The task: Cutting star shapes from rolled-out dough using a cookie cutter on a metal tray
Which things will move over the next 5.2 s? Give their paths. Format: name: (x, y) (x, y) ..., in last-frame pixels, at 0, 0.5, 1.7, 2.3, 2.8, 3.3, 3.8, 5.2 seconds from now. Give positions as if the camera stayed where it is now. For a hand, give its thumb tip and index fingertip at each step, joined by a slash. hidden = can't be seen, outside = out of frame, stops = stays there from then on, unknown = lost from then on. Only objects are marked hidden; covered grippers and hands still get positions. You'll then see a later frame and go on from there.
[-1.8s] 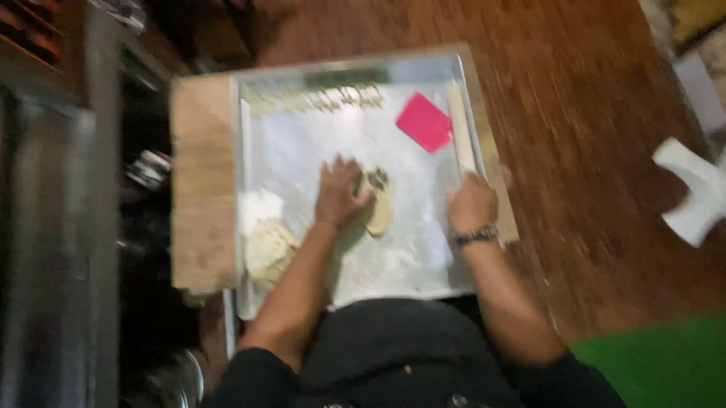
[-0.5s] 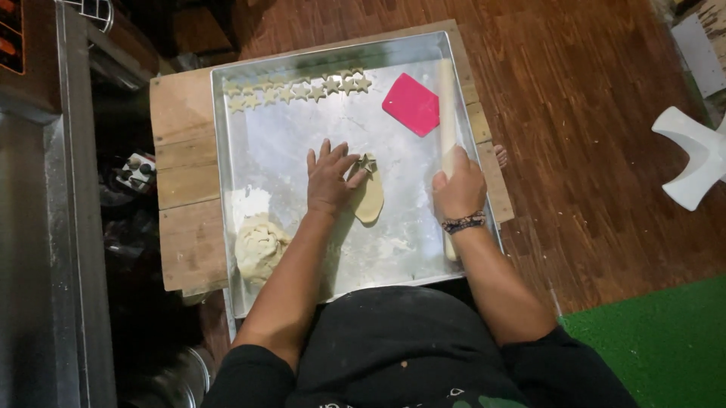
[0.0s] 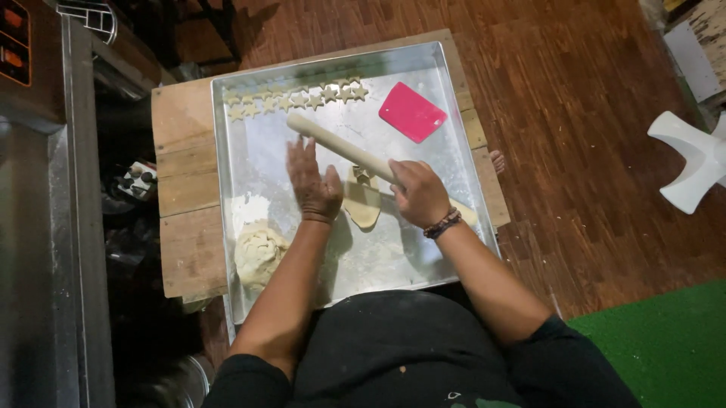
wooden rolling pin: (381, 169) (375, 172) (374, 175) (370, 174) (369, 173) (369, 170) (369, 183) (419, 162)
metal star cookie cutter: (363, 173) (363, 173) (363, 173) (363, 173) (363, 173) (363, 173) (363, 173) (353, 187)
left hand: (332, 168)/(312, 137) (345, 158)/(337, 141) (344, 151)/(335, 133) (344, 154)/(335, 133) (346, 153)/(338, 132) (349, 146)/(339, 125) (347, 162)/(328, 134) (353, 191)/(348, 181)
right hand: (391, 187)/(388, 163) (373, 177)/(372, 167) (365, 167)/(385, 141) (364, 164)/(385, 139) (369, 162)/(386, 138) (368, 154)/(387, 128) (371, 193)/(385, 178) (412, 169)/(431, 169)

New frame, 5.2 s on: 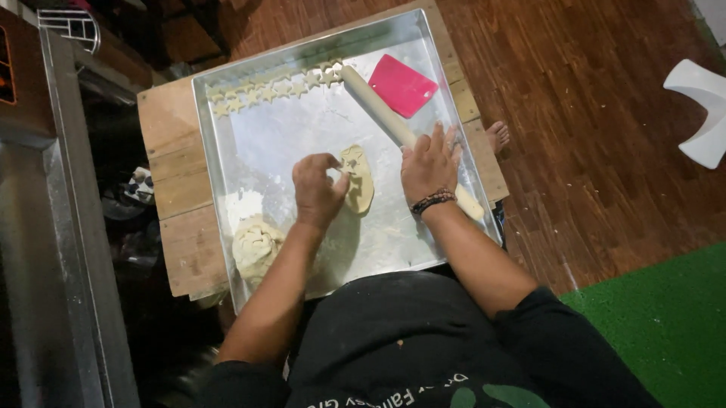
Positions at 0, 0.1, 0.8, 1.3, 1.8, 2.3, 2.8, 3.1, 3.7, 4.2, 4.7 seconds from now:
wooden rolling pin: (411, 141) (410, 142) (412, 141) (412, 141) (373, 153) (370, 171) stops
metal star cookie cutter: (344, 172) (348, 180) (358, 174) stops
left hand: (345, 177)/(338, 167) (349, 181)/(344, 172) (354, 182)/(350, 170) (355, 182)/(350, 170) (303, 147)/(297, 119) (353, 157)/(350, 137) (345, 166)/(343, 143) (352, 157)/(348, 136) (352, 153)/(348, 132) (354, 155)/(350, 135) (350, 157)/(343, 136)
right hand: (403, 149)/(423, 146) (403, 149)/(424, 147) (403, 148)/(424, 145) (403, 149)/(425, 145) (370, 168)/(391, 159) (368, 180)/(386, 166) (366, 186)/(378, 163) (368, 184)/(383, 151) (366, 182)/(380, 147) (374, 177)/(387, 144) (370, 178)/(380, 142)

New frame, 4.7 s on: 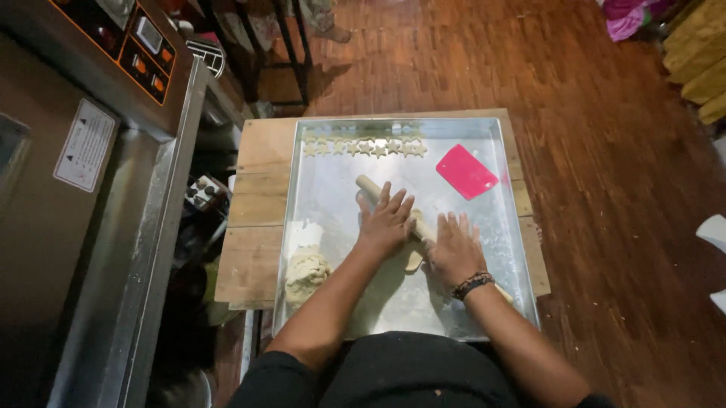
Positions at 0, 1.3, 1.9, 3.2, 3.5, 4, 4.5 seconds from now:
wooden rolling pin: (429, 238) (469, 234) stops
metal star cookie cutter: (414, 233) (414, 233) (412, 235) (398, 238) (401, 243) stops
left hand: (415, 218)/(411, 199) (410, 245)/(405, 239) (410, 245)/(399, 229) (395, 238)/(392, 230) (393, 243)/(395, 236) stops
right hand: (425, 241)/(443, 213) (457, 236)/(477, 236) stops

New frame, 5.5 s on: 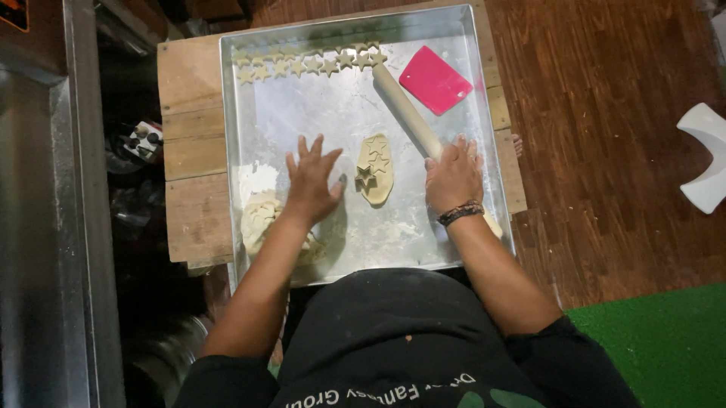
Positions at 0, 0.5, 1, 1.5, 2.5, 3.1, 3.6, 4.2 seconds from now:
wooden rolling pin: (437, 151) (395, 182) (391, 182) (390, 187) (395, 190) (393, 187) (390, 181) (393, 177)
left hand: (343, 184)/(343, 153) (344, 140)/(343, 124) (363, 137)/(355, 124) (356, 156)/(348, 133) (356, 155)/(352, 130) (357, 162)/(351, 134) (359, 154)/(349, 128) (340, 156)/(336, 150)
right hand: (429, 161)/(447, 152) (392, 192)/(404, 174) (388, 186)/(400, 162) (386, 196)/(397, 161) (391, 187)/(398, 154) (389, 188)/(397, 155) (382, 178)/(397, 142) (392, 191)/(404, 169)

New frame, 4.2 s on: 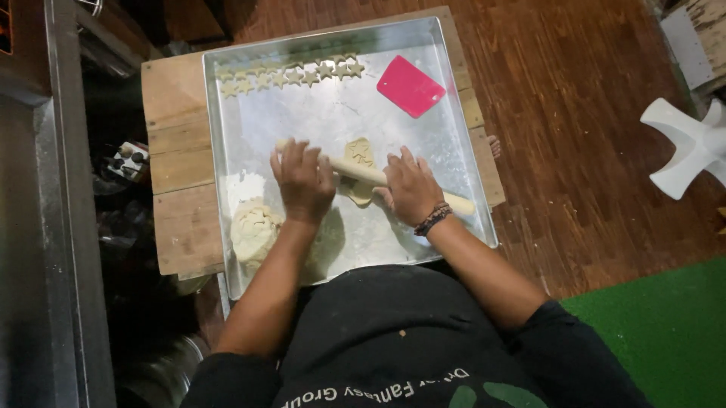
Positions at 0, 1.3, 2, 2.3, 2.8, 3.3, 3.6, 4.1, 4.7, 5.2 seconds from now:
wooden rolling pin: (375, 177) (405, 156) (404, 155) (404, 154) (404, 154) (404, 153) (404, 153) (379, 159) (375, 180) (374, 181)
left hand: (324, 159)/(319, 153) (358, 194)/(356, 182) (359, 199)/(357, 169) (359, 198)/(357, 172) (357, 196)/(356, 173) (358, 195)/(358, 176) (356, 197)/(357, 175) (338, 165)/(335, 145) (351, 144)/(345, 128) (349, 148)/(341, 125)
right hand: (376, 190)/(386, 169) (398, 165)/(417, 157) (398, 164)/(417, 156) (398, 163)/(416, 157) (398, 164)/(416, 157) (398, 163)/(415, 156) (398, 164)/(415, 156) (385, 175)/(398, 163) (376, 179)/(387, 151) (376, 178)/(384, 147)

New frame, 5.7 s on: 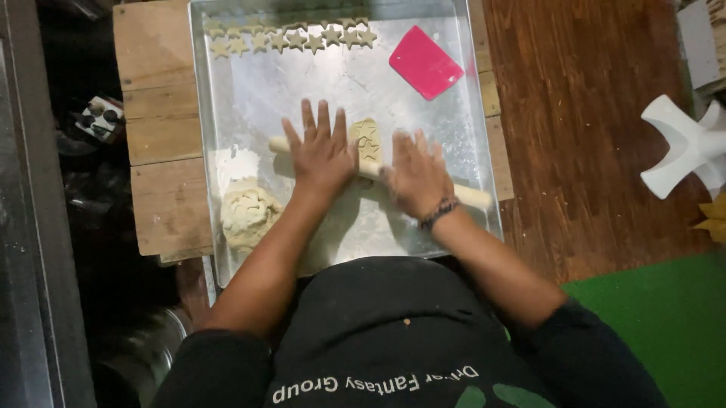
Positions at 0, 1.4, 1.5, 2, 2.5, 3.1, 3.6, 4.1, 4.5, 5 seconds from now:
wooden rolling pin: (380, 172) (382, 171) (382, 174) (402, 153) (434, 131) stops
metal star cookie cutter: (365, 179) (365, 179) (365, 179) (365, 179) (365, 179) (382, 172) (397, 152) (395, 163) (394, 171) (394, 171)
flat oval piece of dough: (365, 153) (365, 153) (365, 153) (365, 153) (365, 153) (365, 153) (365, 153) (362, 161) (358, 163) (353, 167)
left hand: (358, 141)/(341, 111) (359, 141)/(344, 112) (355, 141)/(342, 114) (189, 144)/(167, 125) (193, 154)/(156, 131) stops
right hand: (382, 170)/(396, 135) (377, 164)/(389, 132) (375, 172)/(386, 141) (403, 167)/(412, 161) (378, 165)/(381, 149) (370, 172)/(376, 155) (390, 147)/(389, 138) (371, 126)/(374, 128) (371, 134)/(365, 122) (385, 149)/(373, 151)

